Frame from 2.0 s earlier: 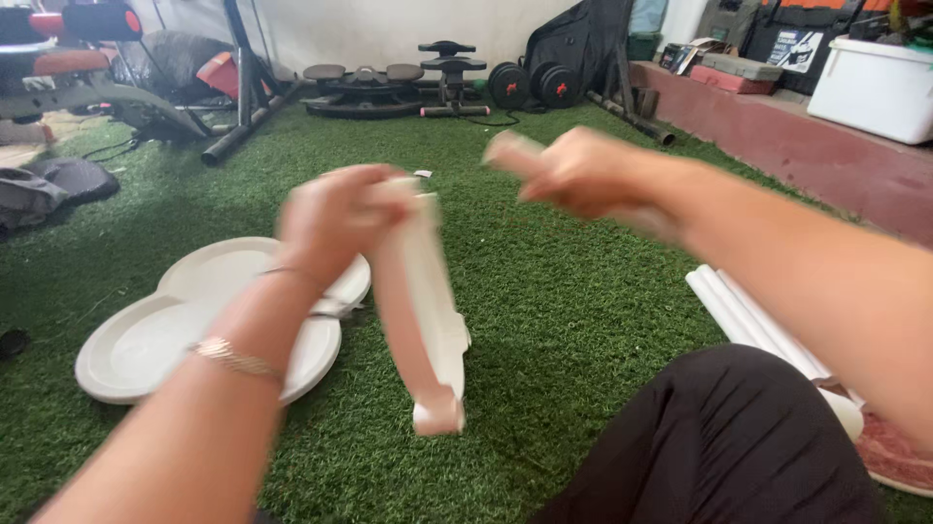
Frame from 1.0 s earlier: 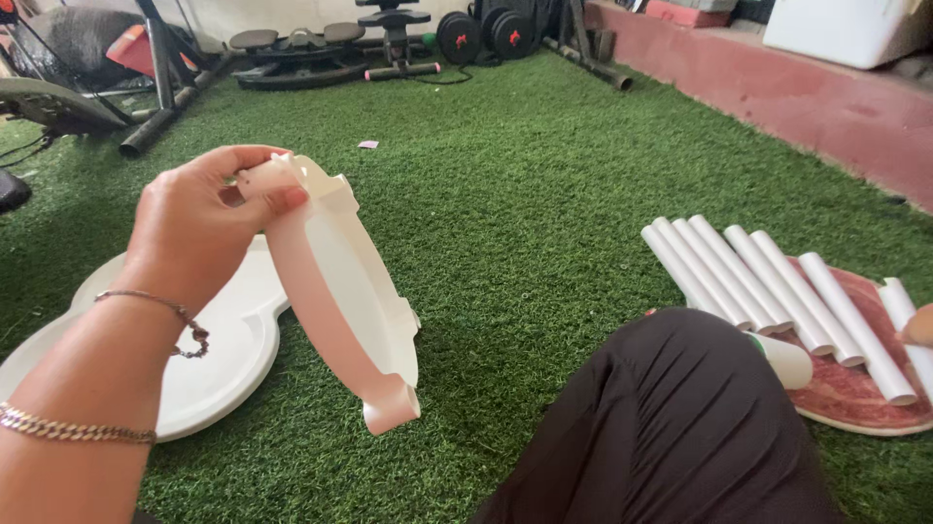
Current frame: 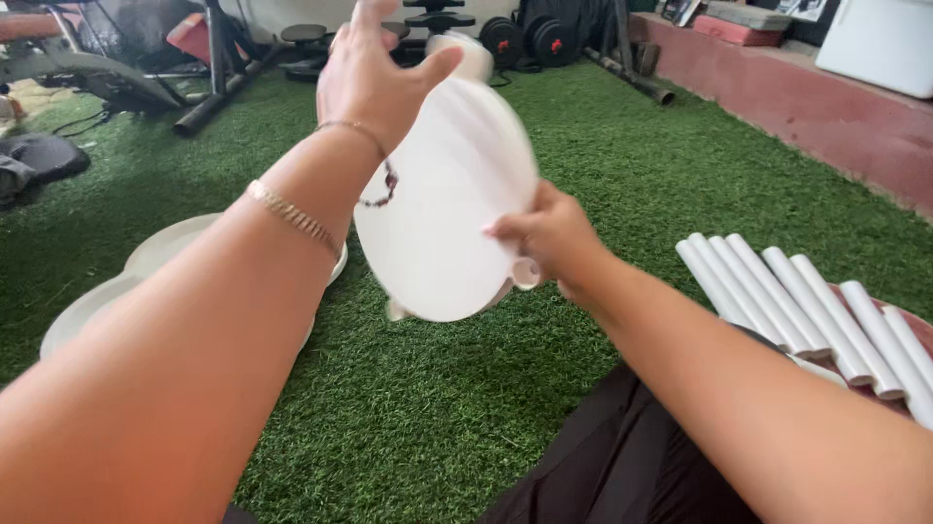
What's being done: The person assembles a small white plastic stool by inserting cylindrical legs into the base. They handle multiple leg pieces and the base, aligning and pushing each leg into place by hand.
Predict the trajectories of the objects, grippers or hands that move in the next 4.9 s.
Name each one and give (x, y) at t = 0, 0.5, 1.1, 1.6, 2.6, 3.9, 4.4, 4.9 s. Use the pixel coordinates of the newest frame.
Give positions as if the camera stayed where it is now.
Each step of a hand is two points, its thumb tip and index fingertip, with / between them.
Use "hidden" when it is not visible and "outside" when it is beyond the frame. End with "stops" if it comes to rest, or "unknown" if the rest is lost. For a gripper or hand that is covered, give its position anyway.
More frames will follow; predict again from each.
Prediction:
round white stool base: (445, 196) (460, 277) (468, 278) (468, 278) (464, 281) (367, 175) (336, 269) (309, 287)
white cylindrical stool leg: (913, 349) (913, 349) (913, 349) (913, 349) outside outside (593, 185) (488, 264)
small potted plant with red flowers: (816, 371) hidden hidden (781, 343) (867, 363) stops
left hand: (445, 67)/(384, 17) (391, 363)/(369, 332) (439, 322)/(422, 293) (503, 369)/(492, 322) (492, 377)/(491, 321) (346, 139)/(330, 164) (253, 224)/(261, 258) (214, 244)/(232, 278)
right hand: (492, 227)/(502, 193) (529, 278)/(531, 279) (681, 274)/(685, 264) (780, 384)/(781, 327) outside outside (634, 228)/(620, 258) (535, 273)/(535, 308)

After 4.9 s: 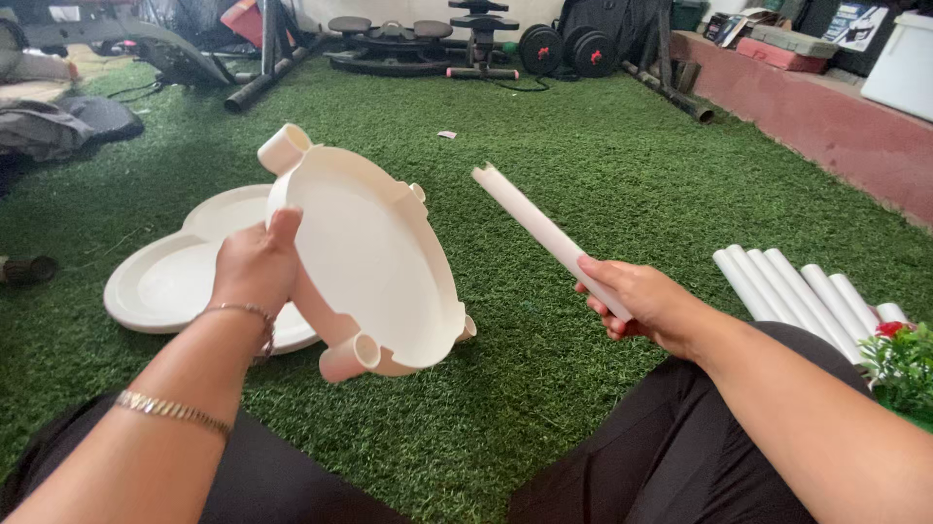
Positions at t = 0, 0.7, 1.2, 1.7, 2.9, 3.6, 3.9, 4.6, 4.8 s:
round white stool base: (364, 262) (380, 237) (431, 230) (413, 235) (416, 285) (424, 258) (445, 229) (455, 253) (457, 259)
white cylindrical stool leg: (554, 243) (505, 261) (573, 194) (574, 188) (431, 222) (585, 210) (580, 194) (624, 188) (652, 180)
left hand: (293, 211)/(300, 245) (314, 200)/(313, 234) (295, 218)/(338, 238) (326, 231)/(351, 227) (423, 144)/(433, 170) (434, 166)/(437, 105) (414, 164)/(407, 83) (433, 214)/(423, 126) (439, 222)/(432, 129)
right hand: (586, 261)/(580, 294) (556, 283)/(538, 302) (612, 232)/(587, 251) (609, 229)/(583, 243) (485, 278)/(453, 299) (647, 232)/(619, 264) (652, 218)/(619, 260) (687, 194)/(682, 235) (713, 165)/(712, 224)

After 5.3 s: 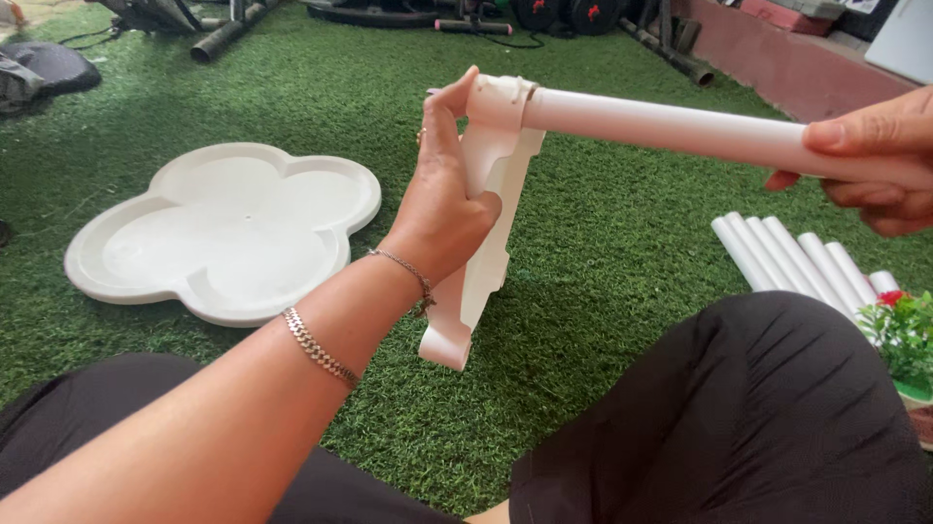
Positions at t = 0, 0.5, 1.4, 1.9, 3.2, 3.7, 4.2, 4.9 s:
round white stool base: (484, 230) (493, 213) (477, 165) (427, 199) (478, 172) (474, 176) (471, 176) (452, 190)
white cylindrical stool leg: (714, 135) (702, 156) (658, 10) (518, 14) (570, 58) (570, 60) (567, 54) (546, 58)
white cylindrical stool leg: (885, 284) (885, 284) (885, 284) (885, 284) (885, 284) (885, 284) outside (648, 48)
left hand: (477, 192)/(473, 68) (479, 186)/(482, 66) (443, 68)/outside (398, 73)/outside (510, 160)/(486, 97) (498, 151)/(476, 124) (490, 146)/(465, 118) (474, 154)/(453, 122)
right hand: (806, 129)/(786, 191) (765, 159)/(748, 222) outside (459, 278)/(467, 237) unknown

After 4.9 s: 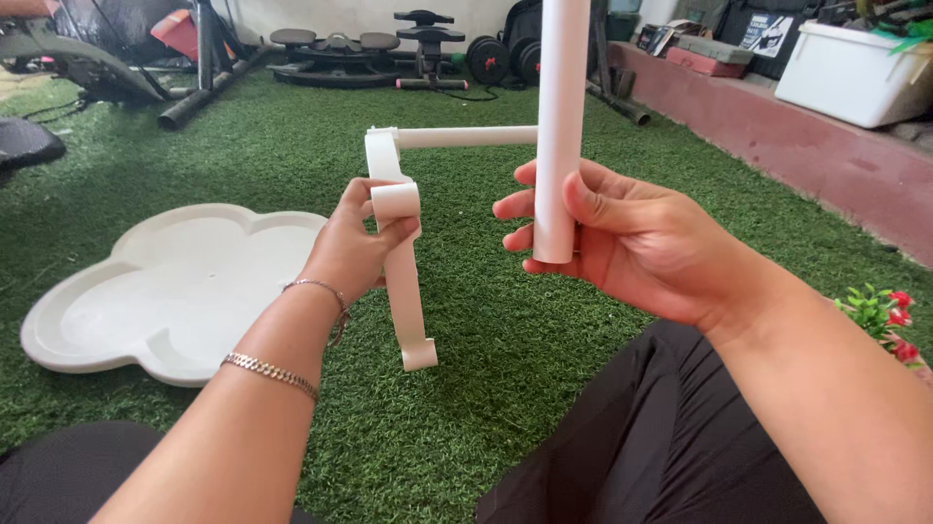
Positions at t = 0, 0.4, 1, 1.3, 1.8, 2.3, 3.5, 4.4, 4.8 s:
white cylindrical stool leg: (474, 137) (452, 138) (462, 142) (466, 149) (467, 143) (452, 143) (490, 151) (468, 146) (491, 146)
white cylindrical stool leg: (561, 124) (532, 153) (530, 211) (534, 193) (538, 158) (548, 137) (522, 193) (518, 175) (530, 199)
left hand: (416, 222)/(396, 193) (405, 218)/(384, 189) (400, 215)/(383, 186) (396, 212)/(385, 189) (383, 201)/(378, 182) (383, 202)/(378, 183) (380, 216)/(376, 194) (393, 207)/(380, 188) (396, 206)/(386, 186)
right hand: (574, 173)/(518, 174) (600, 199)/(579, 217) (598, 238)/(579, 249) (605, 222)/(588, 194) (603, 172)/(608, 117) (615, 132)/(612, 111) (566, 193)/(576, 221) (525, 193)/(528, 184) (511, 240)/(540, 216)

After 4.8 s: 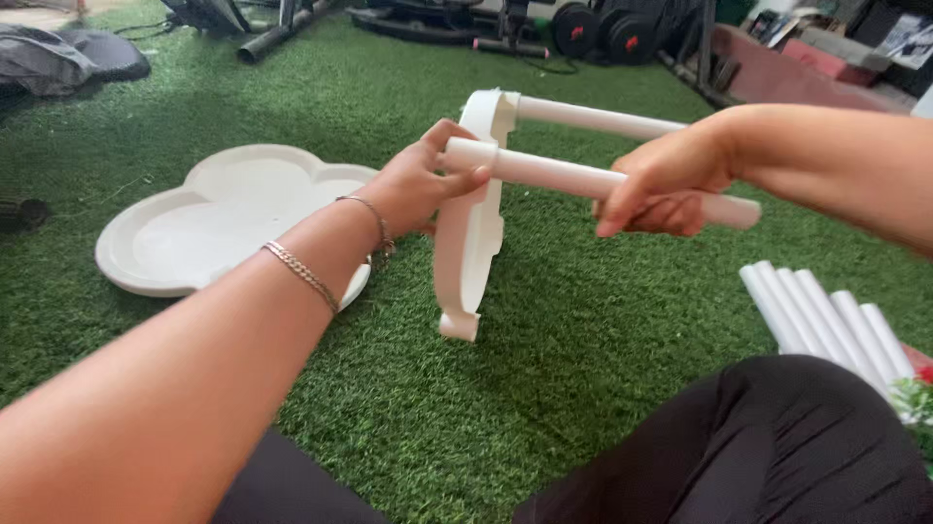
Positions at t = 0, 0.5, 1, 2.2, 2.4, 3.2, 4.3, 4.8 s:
round white stool base: (474, 218) (479, 205) (472, 209) (485, 206) (489, 206) (504, 154) (520, 225) (519, 208)
white cylindrical stool leg: (602, 119) (617, 111) (616, 104) (621, 100) (627, 110) (641, 130) (632, 216) (608, 220)
white cylindrical stool leg: (624, 186) (599, 178) (605, 192) (626, 173) (613, 184) outside (613, 97) (622, 99)
left hand: (484, 173)/(473, 150) (487, 167)/(474, 145) (485, 165)/(475, 144) (495, 164)/(482, 142) (502, 170)/(488, 146) (511, 116)/(474, 98) (550, 180)/(531, 155) (522, 154)/(504, 132)
right hand: (603, 230)/(642, 207) (573, 202)/(586, 203) (557, 224)/(587, 209) (556, 190)/(563, 175) (572, 200)/(584, 204) (584, 40)/(591, 19) (533, 211)/(516, 225) outside

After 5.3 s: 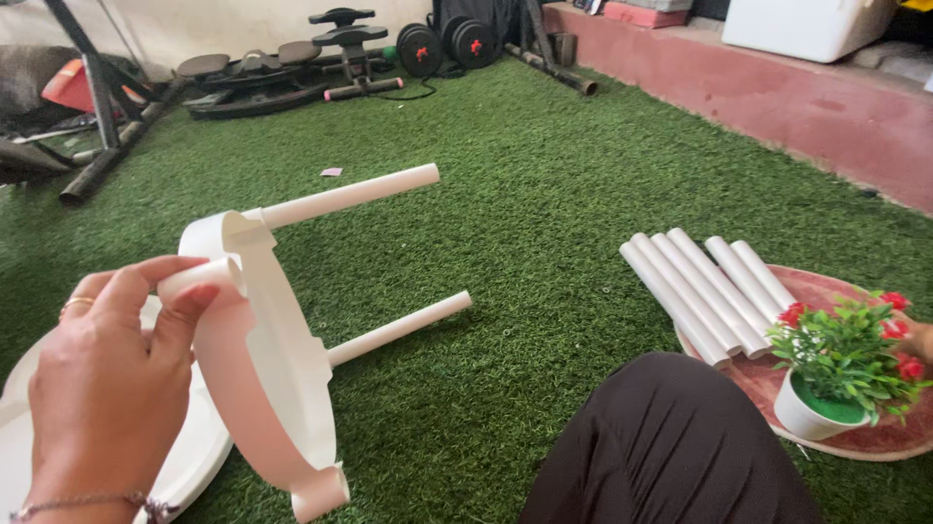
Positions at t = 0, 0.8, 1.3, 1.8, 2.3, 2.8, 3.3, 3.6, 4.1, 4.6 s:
round white stool base: (265, 364) (230, 392) (206, 413) (175, 426) (175, 424) (179, 417) (180, 425) (178, 427) (164, 438) (174, 432)
white cylindrical stool leg: (399, 327) (362, 365) (332, 399) (311, 415) (322, 412) (335, 402) (329, 410) (337, 413) (308, 433) (303, 419)
white cylindrical stool leg: (350, 195) (316, 217) (287, 247) (269, 260) (280, 253) (276, 241) (287, 251) (297, 252) (274, 276) (256, 265)
white cylindrical stool leg: (770, 284) (876, 111) (455, 274) (328, 317) (320, 287) (316, 268) (327, 279) (338, 281) (309, 325) (332, 286)
left hand: (199, 283)/(185, 269) (168, 278)/(158, 265) (152, 292)/(148, 277) (107, 308)/(125, 294) (87, 317)/(118, 294) (91, 319)/(121, 295) (92, 324)/(123, 297) (99, 321)/(126, 299) (100, 328)/(128, 302) (118, 323)/(124, 300)
right hand: (888, 318)/(893, 318) (928, 226)/(909, 196) (617, 275)/(599, 263) (447, 309)/(448, 304) (457, 273)/(426, 226) (449, 235)/(444, 212) (421, 238)/(471, 253) (402, 270)/(441, 256) (398, 313)/(466, 307) (384, 301)/(400, 286)

